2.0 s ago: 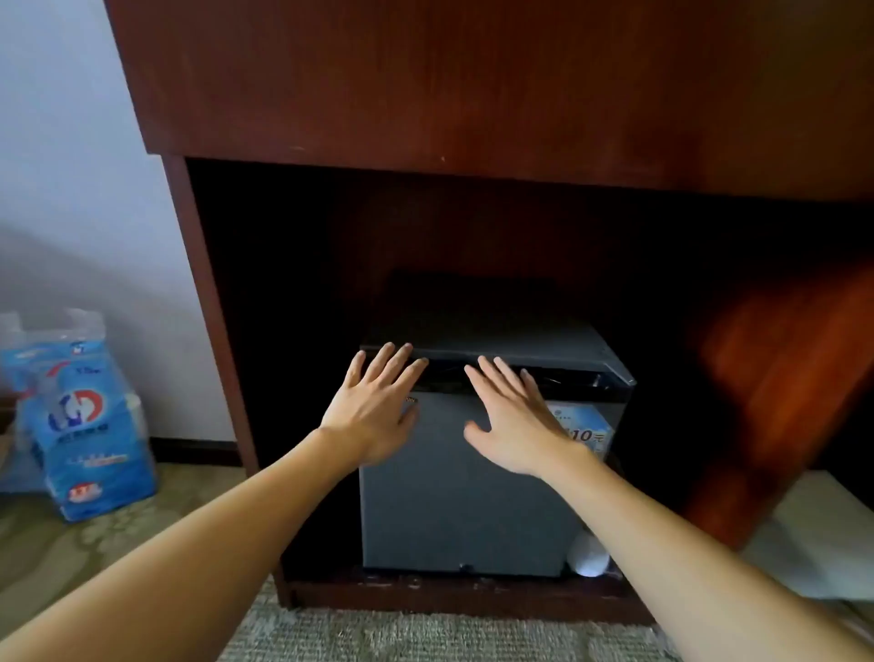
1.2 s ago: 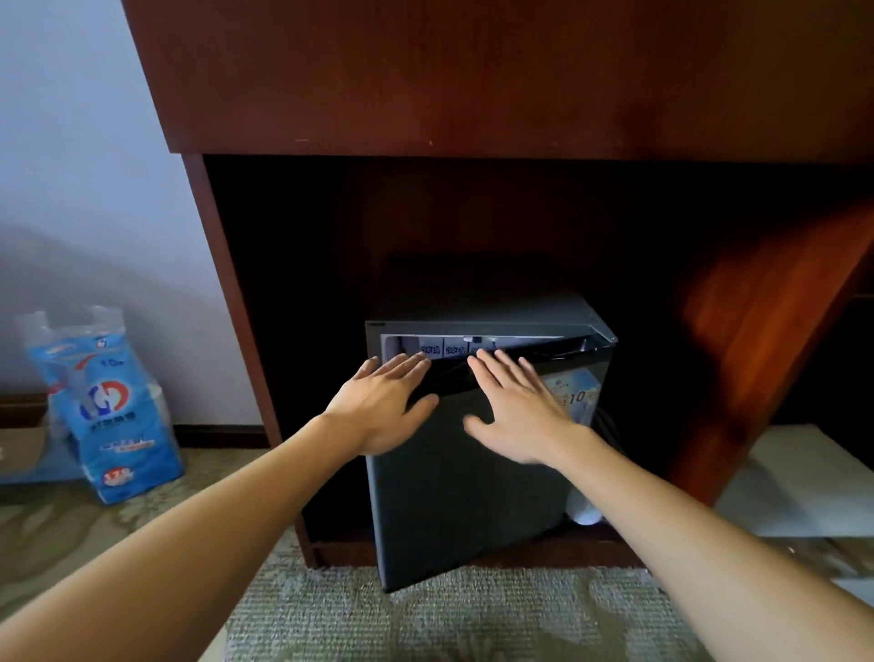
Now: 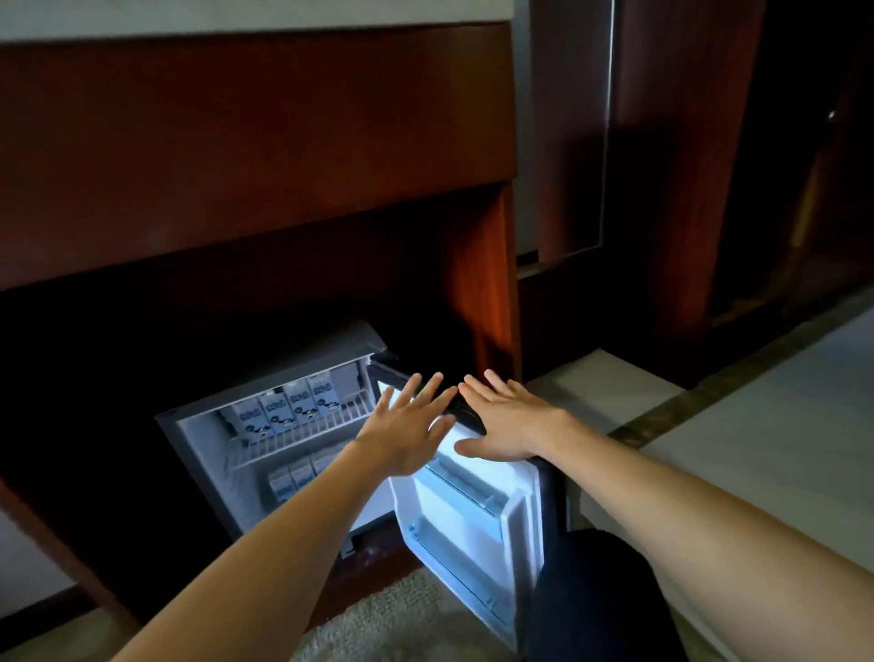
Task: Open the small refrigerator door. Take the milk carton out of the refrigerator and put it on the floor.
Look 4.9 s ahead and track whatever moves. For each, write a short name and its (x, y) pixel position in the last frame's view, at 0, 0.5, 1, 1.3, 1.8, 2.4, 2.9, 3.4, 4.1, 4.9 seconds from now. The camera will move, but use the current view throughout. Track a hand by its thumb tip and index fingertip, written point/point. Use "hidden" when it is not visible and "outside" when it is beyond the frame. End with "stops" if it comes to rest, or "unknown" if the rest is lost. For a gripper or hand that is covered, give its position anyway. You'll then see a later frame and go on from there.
small refrigerator door: (471, 508) (495, 463) (497, 447) (505, 425) stops
left hand: (450, 417)/(453, 382) (491, 369)/(488, 342) (501, 361)/(487, 327) (478, 372)/(471, 327) (355, 443)/(360, 388) (260, 482)/(257, 427) (266, 475)/(261, 431) (279, 466)/(273, 432) (271, 451)/(268, 430) (262, 444)/(240, 418)
right hand: (456, 443)/(461, 379) (496, 380)/(506, 338) (501, 360)/(507, 321) (497, 357)/(499, 316) (396, 413)/(397, 363) (305, 453)/(302, 402) (307, 441)/(304, 400) (321, 430)/(320, 403) (322, 404)/(333, 377) (324, 402)/(329, 397)

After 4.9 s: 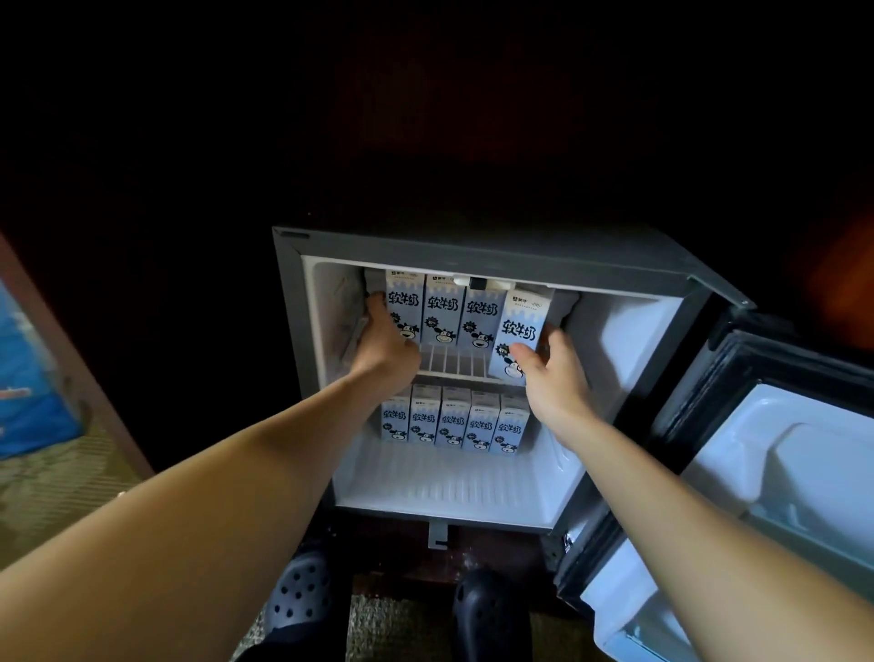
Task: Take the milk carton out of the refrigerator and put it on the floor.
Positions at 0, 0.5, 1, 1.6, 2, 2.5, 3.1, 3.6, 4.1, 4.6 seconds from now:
small blue-white milk carton: (403, 306) (405, 314) (430, 347) (700, 517) hidden outside outside outside outside outside
small blue-white milk carton: (519, 332) (519, 341) (510, 359) outside hidden hidden outside outside outside outside
left hand: (400, 352)/(387, 299) (396, 331)/(396, 311) (412, 367)/(412, 338) (651, 500)/(664, 428) outside outside outside outside outside outside
right hand: (519, 340)/(525, 335) (518, 356)/(526, 345) (508, 368)/(520, 371) (788, 564)/(807, 445) outside outside outside outside outside outside

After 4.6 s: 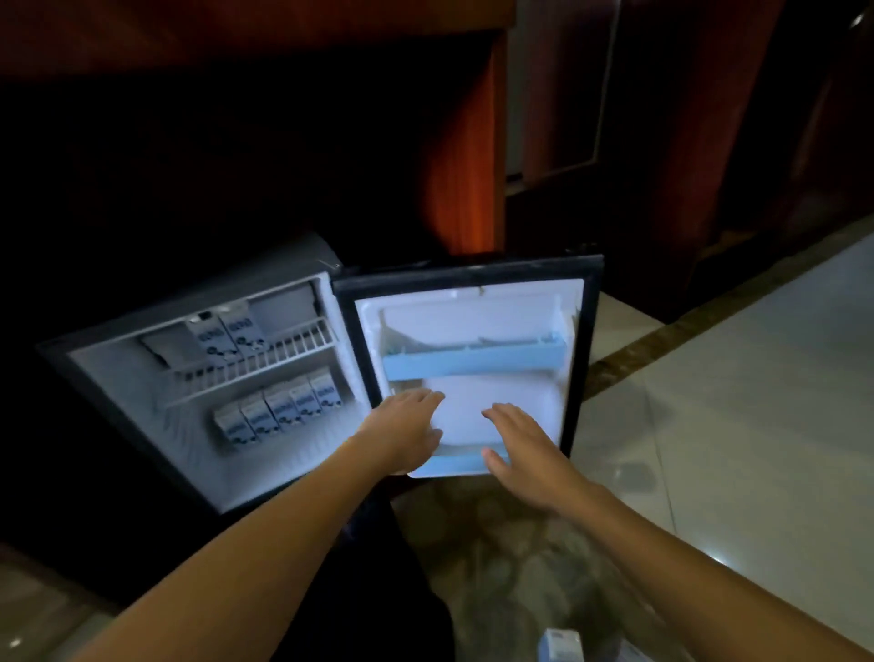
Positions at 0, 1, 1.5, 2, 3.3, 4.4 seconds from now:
small blue-white milk carton: (213, 338) (213, 338) (210, 336) (219, 345) (318, 403) (543, 564)
small blue-white milk carton: (244, 330) (244, 330) (243, 330) (238, 337) (351, 404) (606, 576)
left hand: (439, 425)/(443, 385) (227, 387)/(219, 359) (222, 349)/(205, 335) (220, 342)/(213, 356) (309, 416)/(300, 385) (537, 564)/(534, 551)
right hand: (485, 443)/(486, 406) (265, 377)/(258, 344) (244, 350)/(248, 313) (234, 337)/(256, 337) (348, 405)/(353, 387) (602, 577)/(602, 560)

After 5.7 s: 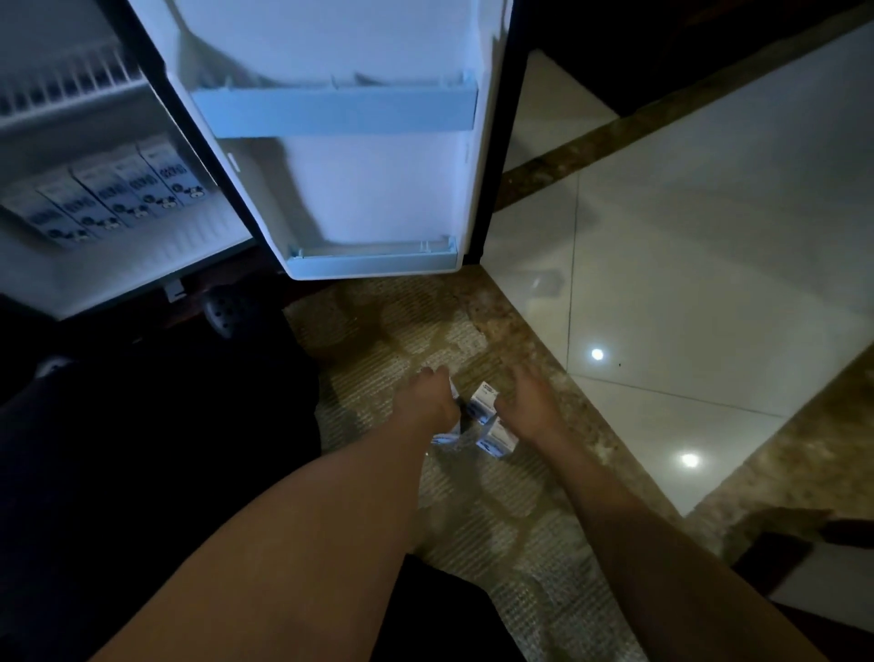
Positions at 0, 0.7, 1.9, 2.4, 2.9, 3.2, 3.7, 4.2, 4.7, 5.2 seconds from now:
small blue-white milk carton: (44, 216) (44, 216) (44, 216) (48, 218) (53, 220) (58, 229) (19, 240) (154, 174) (450, 299) (482, 354)
small blue-white milk carton: (79, 203) (79, 203) (79, 203) (79, 203) (66, 200) (76, 212) (76, 210) (201, 160) (543, 312) (552, 397)
left hand: (453, 403)/(442, 369) (331, 255)/(344, 196) outside (37, 226)/(12, 169) (28, 237)/(19, 200) (16, 235)/(20, 209) (11, 217)/outside (160, 145)/(128, 102) (463, 288)/(463, 251) (474, 357)/(481, 324)
right hand: (499, 400)/(509, 370) (382, 246)/(388, 201) (30, 194)/(12, 158) (66, 207)/(44, 163) (84, 215)/(42, 174) (88, 213)/(65, 189) (75, 213)/(78, 178) (203, 163)/(217, 113) (539, 311)/(539, 267) (543, 402)/(551, 373)

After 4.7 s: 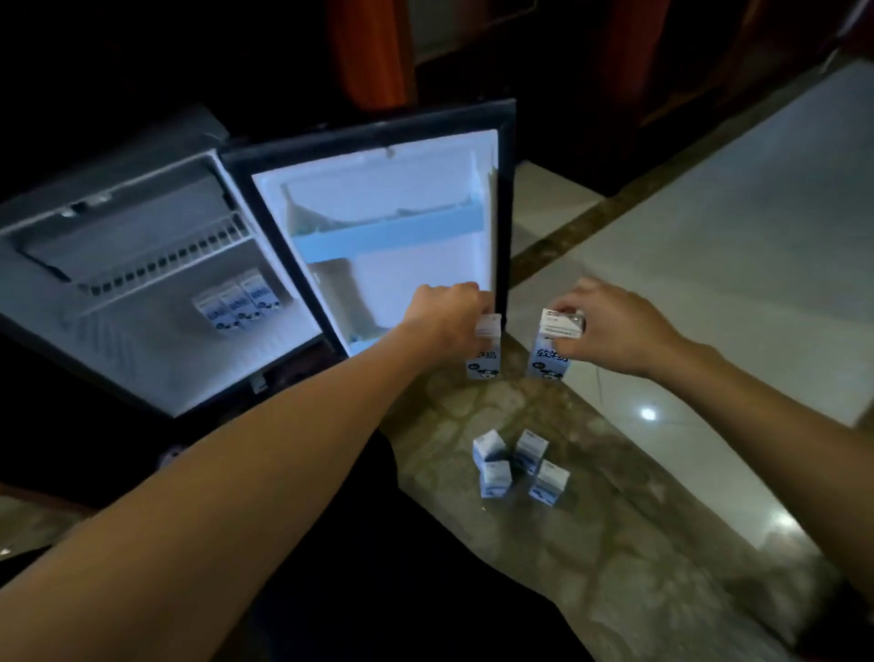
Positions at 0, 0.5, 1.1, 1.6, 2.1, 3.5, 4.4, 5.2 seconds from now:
small blue-white milk carton: (483, 347) (516, 399) (503, 424) (496, 414) (492, 422) stops
small blue-white milk carton: (554, 344) (586, 429) (571, 457) stops
small blue-white milk carton: (216, 311) (216, 311) (216, 311) (216, 311) (216, 311) (216, 311) (224, 314) (202, 328)
left hand: (492, 337)/(488, 311) (512, 401)/(514, 373) (493, 424)/(497, 407) (505, 443)/(502, 409) (485, 367)/(487, 336) (181, 335)/(176, 312) (215, 332)/(205, 306) (196, 308)/(180, 303)
right hand: (552, 345)/(547, 313) (579, 432)/(582, 407) (569, 463)/(564, 444) (574, 455)/(569, 441) (549, 396)/(544, 379) (214, 312)/(207, 297) (256, 317)/(237, 299) (224, 304)/(220, 286)

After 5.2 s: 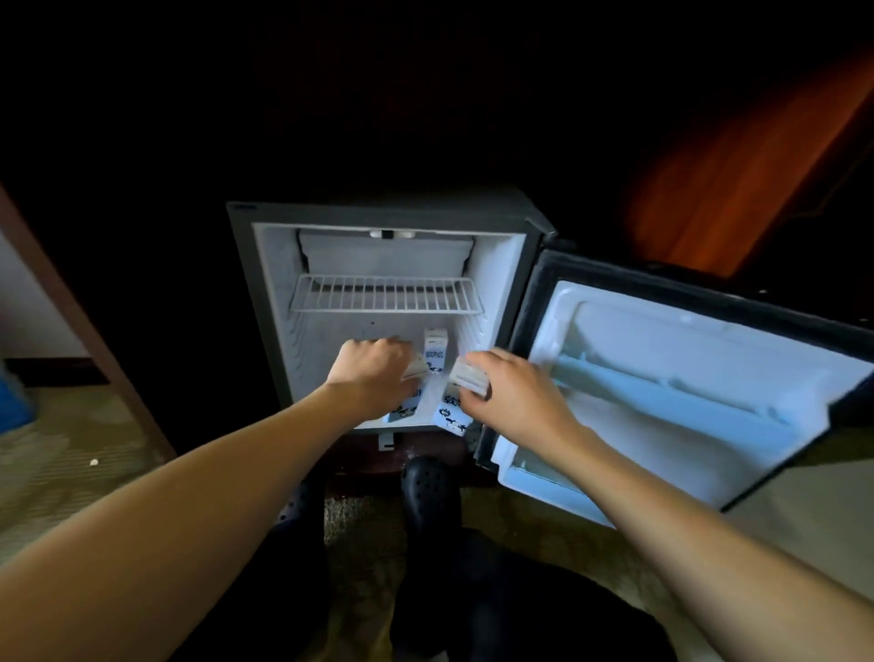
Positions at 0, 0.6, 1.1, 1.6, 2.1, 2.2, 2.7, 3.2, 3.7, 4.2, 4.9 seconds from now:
small blue-white milk carton: (408, 386) (714, 557) outside outside outside outside outside outside outside hidden hidden
small blue-white milk carton: (462, 396) outside outside outside outside outside outside outside hidden hidden hidden
left hand: (424, 371)/(409, 356) (759, 547)/(702, 500) outside outside outside outside outside outside/(731, 629) (554, 458)/(552, 425) (439, 392)/(444, 363) (395, 383)/(400, 363)
right hand: (462, 389)/(462, 365) (845, 627)/(832, 578) outside outside outside outside outside outside (617, 477)/(607, 440) (468, 388)/(464, 361) (425, 370)/(426, 338)

